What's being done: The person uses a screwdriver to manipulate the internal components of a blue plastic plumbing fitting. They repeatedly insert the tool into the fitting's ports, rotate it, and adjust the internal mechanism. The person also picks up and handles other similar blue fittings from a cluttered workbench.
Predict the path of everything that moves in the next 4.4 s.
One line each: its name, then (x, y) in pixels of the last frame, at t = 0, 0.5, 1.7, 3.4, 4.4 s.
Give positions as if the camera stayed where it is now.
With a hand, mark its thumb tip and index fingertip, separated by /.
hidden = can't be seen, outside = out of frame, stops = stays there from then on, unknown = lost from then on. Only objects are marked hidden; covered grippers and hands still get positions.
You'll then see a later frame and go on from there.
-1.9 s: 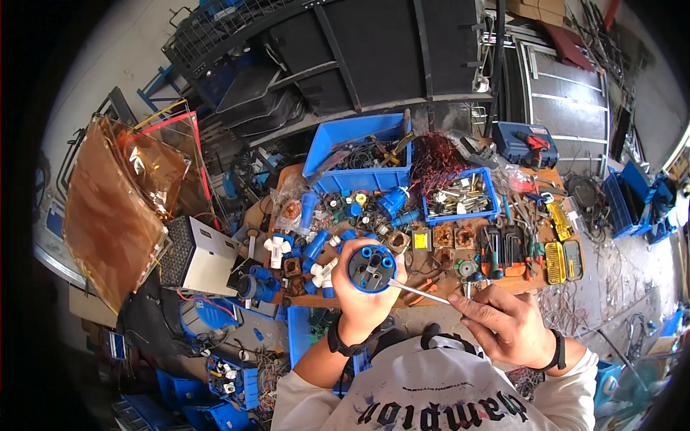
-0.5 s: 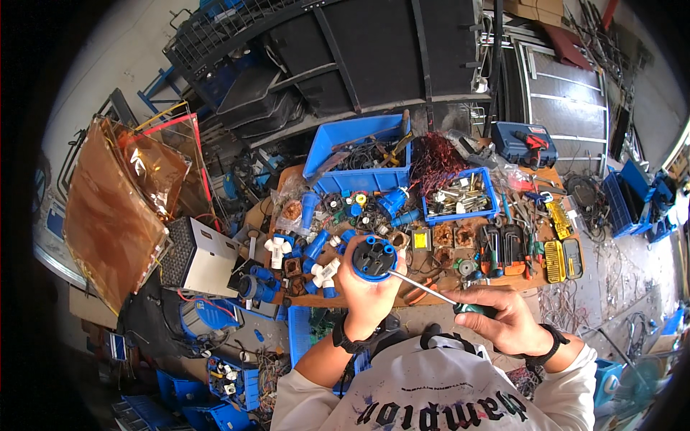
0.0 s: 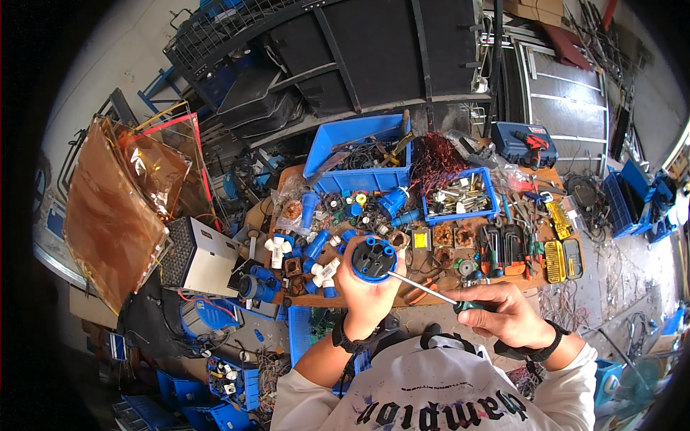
green-handled screwdriver: (453, 302) (458, 282) (455, 285) (474, 301) (472, 293)
blue plug with black insert and brass pin: (373, 260) (378, 243) (375, 250) (377, 279) (386, 272)
left hand: (402, 255)/(381, 246) (405, 256)/(387, 232) (410, 255)/(395, 244) (409, 268)/(391, 258) (395, 262)/(387, 248)
right hand: (460, 320)/(445, 299) (471, 306)/(457, 276) (467, 309)/(453, 277) (490, 323)/(479, 297) (492, 312)/(474, 286)

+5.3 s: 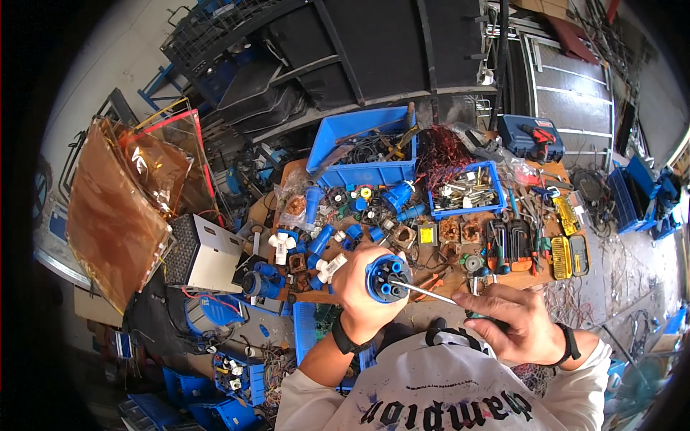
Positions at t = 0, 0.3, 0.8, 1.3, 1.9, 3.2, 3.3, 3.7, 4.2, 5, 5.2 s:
green-handled screwdriver: (458, 305) (460, 300) (466, 292) (422, 282) (371, 279) (333, 252) (332, 252) (301, 240) (307, 254) (302, 241) (295, 247)
blue plug with black insert and brass pin: (387, 278) (388, 266) (340, 254) (297, 259) (269, 245) (274, 212) (273, 218) (276, 234) stops
left hand: (403, 259)/(386, 254) (402, 261)/(389, 244) (379, 247)/(354, 240) (321, 268)/(295, 233) (296, 249)/(266, 225) (248, 204)/(279, 196) (245, 209)/(281, 202) (251, 224)/(290, 216) (259, 216)/(289, 216) (258, 214)/(289, 213) (256, 213)/(287, 209)
right hand: (470, 327)/(458, 295) (465, 317)/(455, 288) (472, 313)/(466, 291) (426, 299)/(424, 282) (366, 293)/(372, 279) (323, 271)/(332, 243) (320, 262)/(335, 243) (288, 248)/(303, 231) (298, 263)/(315, 251) (288, 250)/(296, 240) (284, 253)/(287, 237)

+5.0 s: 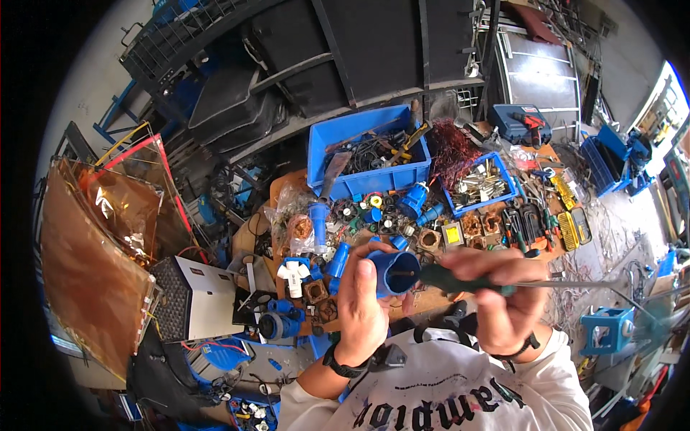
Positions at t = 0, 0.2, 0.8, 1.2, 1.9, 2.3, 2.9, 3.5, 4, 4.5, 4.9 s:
green-handled screwdriver: (509, 284) (501, 295) (504, 302) (549, 318) (504, 332) (545, 348) (522, 320) (501, 306) (498, 304) (514, 300) (531, 304)
blue plug with black insert and brass pin: (394, 273) (396, 276) (398, 276) (397, 278) (398, 287) (398, 289) (383, 300) (377, 283) (374, 285) (377, 259) (377, 259)
left hand: (354, 259)/(388, 247) (355, 258)/(387, 243) (367, 270)/(393, 251) (362, 272)/(390, 253) (367, 289)/(391, 268) (367, 296)/(393, 277) (332, 304)/(377, 280) (395, 315)/(355, 277) (380, 304)/(353, 279) (324, 262)/(329, 267) (351, 258)/(349, 265)
right hand: (482, 301)/(496, 287) (468, 306)/(487, 287) (495, 317)/(520, 297) (532, 336)/(556, 315) (473, 343)/(494, 330) (509, 359)/(531, 341) (501, 330)/(520, 313) (487, 313)/(495, 298) (486, 312)/(492, 297) (501, 306)/(506, 297) (522, 307)/(525, 303)

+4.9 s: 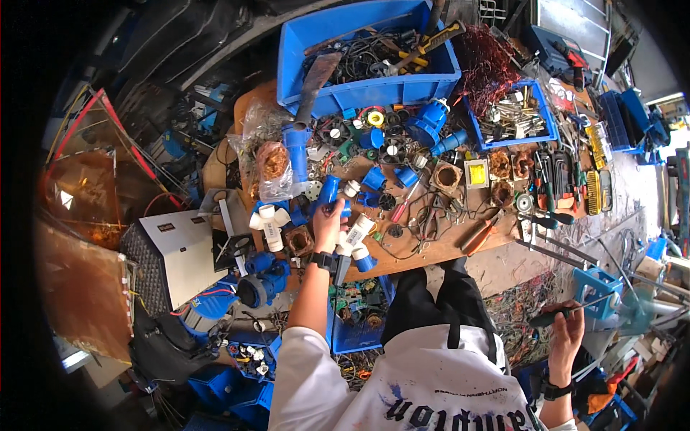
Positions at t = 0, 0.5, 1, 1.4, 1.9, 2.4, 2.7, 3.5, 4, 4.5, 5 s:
green-handled screwdriver: (571, 310) (571, 315) (574, 311) (577, 306) (581, 310) (582, 329) (581, 334) (582, 328) (558, 324) (535, 342) (567, 326)
blue socket with hinged lid: (374, 179) (374, 179) (374, 179) (374, 179) (374, 179) (374, 179) (375, 177) (391, 173) (473, 380) outside outside
small white round fitting: (351, 187) (351, 189) (352, 190) (352, 191) (335, 195) (351, 191) hidden hidden hidden hidden hidden
left hand: (343, 200)/(340, 206) (351, 183)/(339, 178) (355, 197)/(346, 178) (365, 203)/(339, 176) (312, 194)/(337, 191) (358, 189)/(344, 190) (378, 185)/(365, 177) (367, 172)/(379, 157) (386, 342)/(418, 227) (456, 376)/(440, 308) (479, 422)/(494, 366)
right hand: (562, 313)/(564, 305) (560, 315)/(563, 309) (564, 310)/(567, 305) (566, 308)/(570, 299) (570, 310)/(574, 302) (574, 327)/(578, 319) (576, 331)/(577, 326) (573, 325)/(576, 319) (510, 350)/(538, 308) (505, 374)/(506, 293) (546, 383)/(508, 299)

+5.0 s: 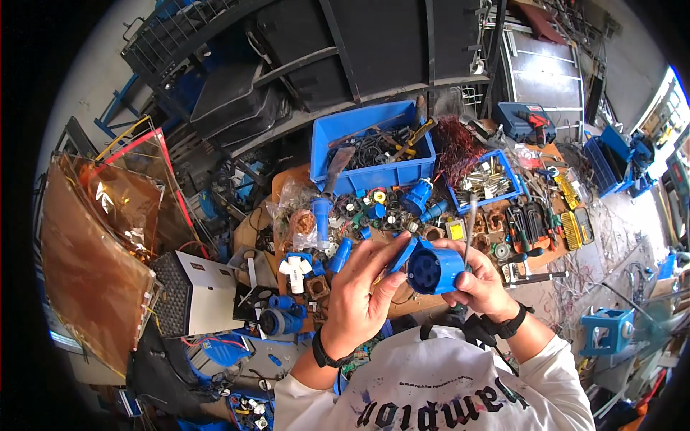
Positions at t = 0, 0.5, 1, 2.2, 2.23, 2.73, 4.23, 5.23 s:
green-handled screwdriver: (467, 248) (472, 255) (482, 270) (475, 274) (475, 276) (481, 293) (465, 313) (471, 306)
blue socket with hinged lid: (433, 269) (458, 290) (472, 307) (449, 284) (448, 285) (430, 295) (431, 317) (414, 292)
left hand: (406, 272)/(402, 235) (389, 247)/(412, 267) (395, 261)/(422, 277) (440, 297)/(414, 244) (431, 288)/(418, 245) (387, 261)/(429, 259) (416, 333)/(394, 271) (381, 267)/(416, 247)
right hand: (462, 278)/(431, 245) (489, 285)/(434, 262) (497, 294)/(444, 274) (453, 298)/(443, 256) (450, 301)/(443, 255) (445, 315)/(446, 275) (448, 329)/(452, 275) (429, 329)/(437, 274)

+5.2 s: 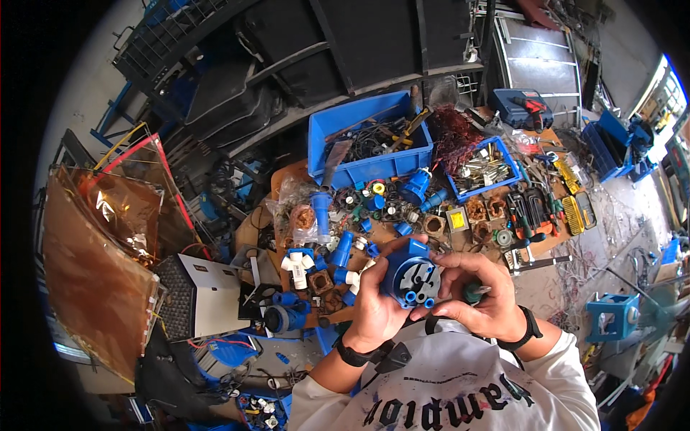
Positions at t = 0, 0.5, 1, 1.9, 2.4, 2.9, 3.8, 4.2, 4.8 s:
green-handled screwdriver: (473, 291) (479, 290) (481, 288) (476, 278) (470, 269) (471, 276) (480, 287) (469, 292) (469, 278)
blue socket with hinged lid: (412, 277) (411, 279) (408, 285) (391, 262) (395, 258) (387, 268) (389, 268) (386, 268) (386, 262)
left hand: (379, 254)/(415, 233) (375, 251)/(430, 242) (376, 251)/(431, 247) (373, 251)/(411, 235) (352, 253)/(413, 241) (395, 273)/(410, 252) (422, 283)/(415, 252) (415, 282)/(410, 254) (415, 276)/(410, 250)
right hand: (431, 316)/(437, 259) (441, 307)/(444, 262) (446, 302)/(452, 264) (457, 299)/(470, 274) (465, 292)/(460, 258) (476, 293)/(469, 270) (486, 303)/(476, 280) (473, 299)/(454, 289) (477, 286)/(461, 278)

